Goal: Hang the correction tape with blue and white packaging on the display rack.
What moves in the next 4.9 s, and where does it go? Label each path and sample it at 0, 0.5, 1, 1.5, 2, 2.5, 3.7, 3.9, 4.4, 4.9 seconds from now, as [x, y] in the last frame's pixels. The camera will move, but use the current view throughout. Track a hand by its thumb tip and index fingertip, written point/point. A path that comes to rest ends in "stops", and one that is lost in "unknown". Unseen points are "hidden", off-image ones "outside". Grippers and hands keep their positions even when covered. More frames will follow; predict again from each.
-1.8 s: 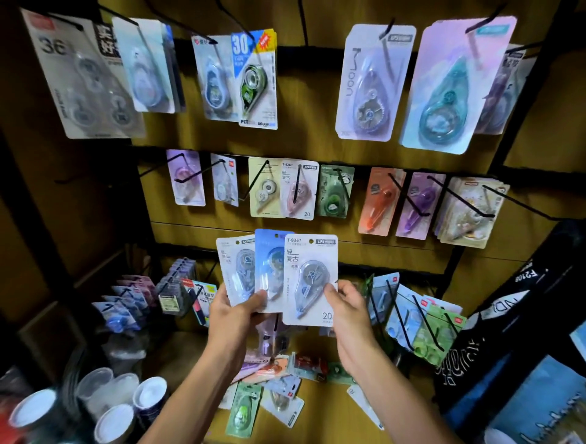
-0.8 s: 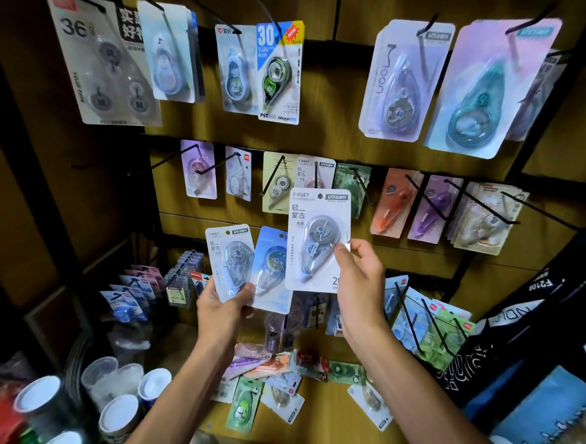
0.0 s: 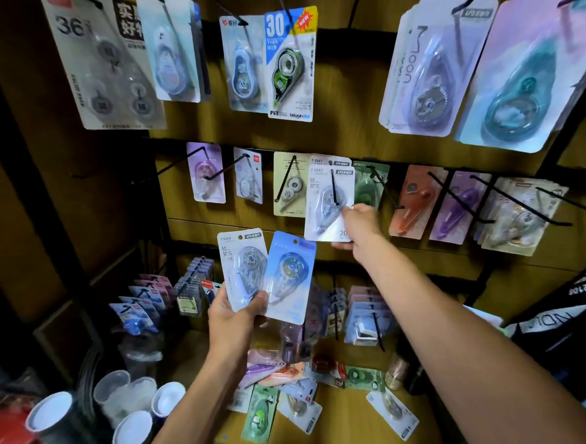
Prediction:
correction tape on blue card: [289, 276] [272, 271] [305, 256] [171, 234] [161, 220] [168, 218] [202, 175] stops
blue correction tape on white card marked 12: [244, 267] [224, 266] [220, 274] [113, 301] [94, 306] [107, 301] [247, 277] [306, 259] [333, 244] [328, 196]
left hand: [265, 295]/[255, 276] [249, 292]/[242, 276] [240, 296]/[230, 279] [131, 323]/[122, 309] [109, 329]/[101, 313] [119, 323]/[112, 307] [251, 339]/[240, 307] [279, 345]/[259, 304] [282, 337]/[261, 298] [281, 327]/[268, 292]
right hand: [342, 206]/[340, 207] [306, 237]/[304, 246] [319, 269]/[315, 265] [194, 255]/[189, 256] [168, 241]/[162, 243] [175, 237]/[169, 238] [265, 269]/[256, 277] [329, 251]/[318, 255] [364, 237]/[354, 248] [352, 202]/[347, 207]

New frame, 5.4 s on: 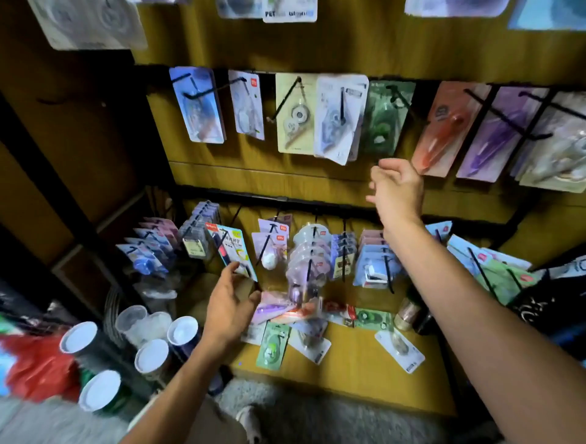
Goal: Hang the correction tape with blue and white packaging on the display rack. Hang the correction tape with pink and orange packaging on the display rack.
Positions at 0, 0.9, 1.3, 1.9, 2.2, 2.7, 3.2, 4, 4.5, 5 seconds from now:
orange correction tape pack: [299, 313] [299, 313] [299, 313] [315, 324] [329, 329] [371, 344] [427, 351] [476, 337] [446, 287] [572, 216]
purple correction tape pack: [270, 310] [270, 310] hidden hidden hidden [357, 355] [388, 432] [421, 364] [366, 286] [390, 251]
pink cartoon correction tape pack: [275, 298] [275, 298] [286, 306] [304, 317] [311, 314] [351, 344] [385, 384] [407, 361] [350, 287] [368, 246]
left hand: [258, 300]/[242, 270] [275, 334]/[262, 343] unknown
right hand: [378, 177]/[380, 172] [331, 365]/[332, 356] [314, 384]/[318, 378] [308, 388]/[311, 385] [319, 389]/[320, 385] [339, 350]/[347, 341] [393, 358]/[392, 351] [460, 320]/[468, 315] [447, 275]/[456, 262] [565, 212]/[548, 200]

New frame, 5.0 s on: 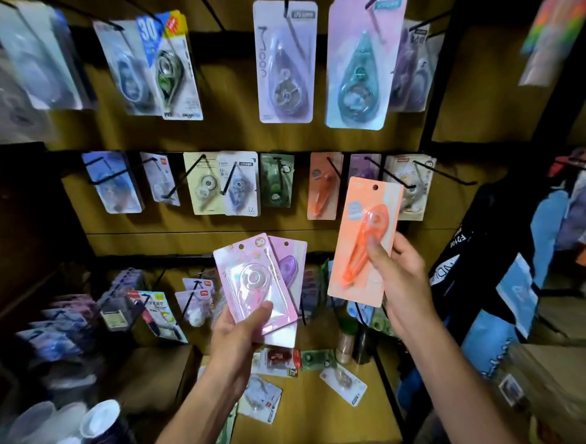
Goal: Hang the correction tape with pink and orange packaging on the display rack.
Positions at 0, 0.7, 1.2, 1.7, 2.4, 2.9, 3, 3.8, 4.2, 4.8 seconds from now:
orange correction tape pack: [365, 242] [366, 245] [374, 242] [348, 227] [326, 187] stops
purple correction tape pack: [285, 286] [289, 276] [297, 266] [304, 257] [288, 244] [396, 254] [417, 258] [423, 233] [421, 233] [365, 190]
pink cartoon correction tape pack: [255, 285] [261, 274] [267, 264] [274, 258] [259, 245] [284, 260] [288, 262] [298, 264] [302, 267] [285, 227]
left hand: [272, 308]/[265, 291] [277, 293]/[268, 281] [284, 284]/[275, 271] [291, 276]/[282, 266] [275, 265]/[266, 249] [302, 280]/[289, 265] [306, 281]/[294, 266] [313, 280]/[301, 265] [317, 283]/[306, 269] [293, 247]/[285, 231]
right hand: [366, 239]/[362, 233] [372, 234]/[378, 219] [381, 226]/[380, 215] [353, 219]/[358, 220] [316, 213]/[316, 219] [394, 255]/[392, 246] [416, 256]/[415, 244] [429, 222]/[430, 203] [418, 219]/[417, 211] [359, 182]/[367, 196]

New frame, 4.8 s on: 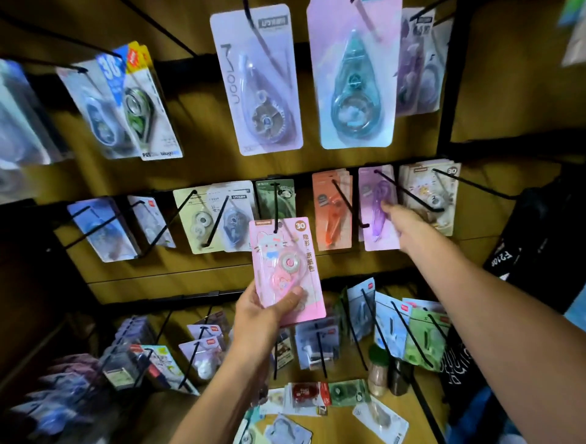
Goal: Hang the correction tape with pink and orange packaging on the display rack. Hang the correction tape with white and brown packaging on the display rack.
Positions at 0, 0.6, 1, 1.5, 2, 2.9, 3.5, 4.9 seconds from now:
pink cartoon correction tape pack: [287, 270] [305, 297] [377, 299] [504, 267] [507, 243] [452, 218] [429, 199] hidden
correction tape on pale lavender card: [287, 431] [287, 431] [287, 431] [287, 431] [287, 431] [287, 431] hidden outside
left hand: [298, 294]/[288, 274] [319, 328]/[307, 302] [393, 338]/[390, 316] [426, 328]/[393, 268] [411, 325]/[373, 269] [387, 325]/[353, 272] [350, 373]/[321, 323] outside/[303, 442]
right hand: [370, 199]/[381, 212] [323, 294]/[338, 271] [360, 315]/[393, 264] [485, 287]/[548, 231] [496, 268]/[544, 207] [434, 231]/[469, 185] [410, 237]/[447, 198] outside/[379, 427]

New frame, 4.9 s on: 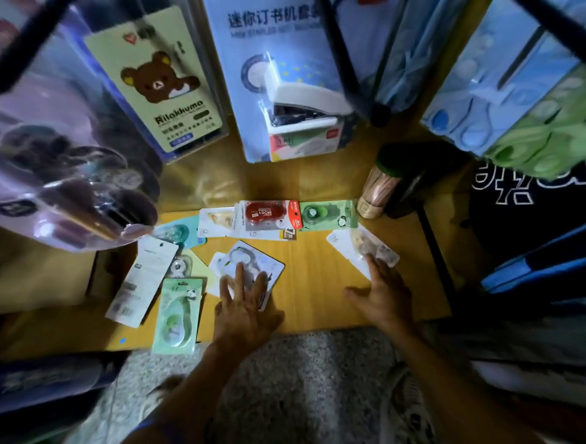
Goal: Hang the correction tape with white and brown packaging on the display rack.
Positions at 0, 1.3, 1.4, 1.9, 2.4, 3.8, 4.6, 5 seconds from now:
brown correction tape on white card: [363, 250] [342, 325] [353, 332] hidden hidden hidden hidden hidden
correction tape on pale lavender card: [252, 270] [273, 316] [273, 318] outside hidden hidden hidden hidden
brown correction tape on white card: [229, 279] [262, 351] [262, 364] outside hidden hidden hidden hidden
left hand: [285, 313]/[261, 271] [284, 320]/[251, 302] [284, 324]/[244, 297] outside unknown
right hand: [346, 290]/[368, 255] [340, 352]/[355, 318] [353, 362]/[371, 309] unknown

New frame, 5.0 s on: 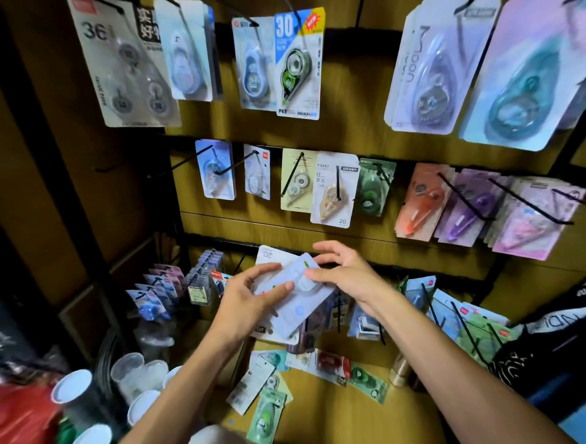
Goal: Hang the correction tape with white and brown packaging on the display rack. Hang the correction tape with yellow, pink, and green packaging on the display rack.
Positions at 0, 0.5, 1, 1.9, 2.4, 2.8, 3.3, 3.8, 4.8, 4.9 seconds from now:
correction tape on pale lavender card: [298, 293] [257, 240] [238, 203] [253, 172] [253, 172] [253, 172] [253, 172] [253, 172] hidden hidden
brown correction tape on white card: [273, 291] [211, 295] [182, 296] [218, 296] [323, 250] [337, 244] [337, 234] [333, 193] hidden hidden
left hand: [291, 287]/[282, 268] [205, 280]/[202, 272] [180, 286]/[174, 269] [220, 293]/[210, 274] [260, 261]/[259, 254] [278, 300]/[268, 273] [286, 318]/[280, 288] [279, 358]/[274, 345] [265, 395]/[251, 391] [266, 396]/[250, 384]
right hand: [305, 274]/[309, 252] [268, 253]/[276, 238] [237, 218]/[243, 215] [232, 265]/[232, 256] [343, 259]/[339, 259] [358, 249]/[355, 251] [356, 236]/[352, 238] [347, 213]/[353, 213] outside outside

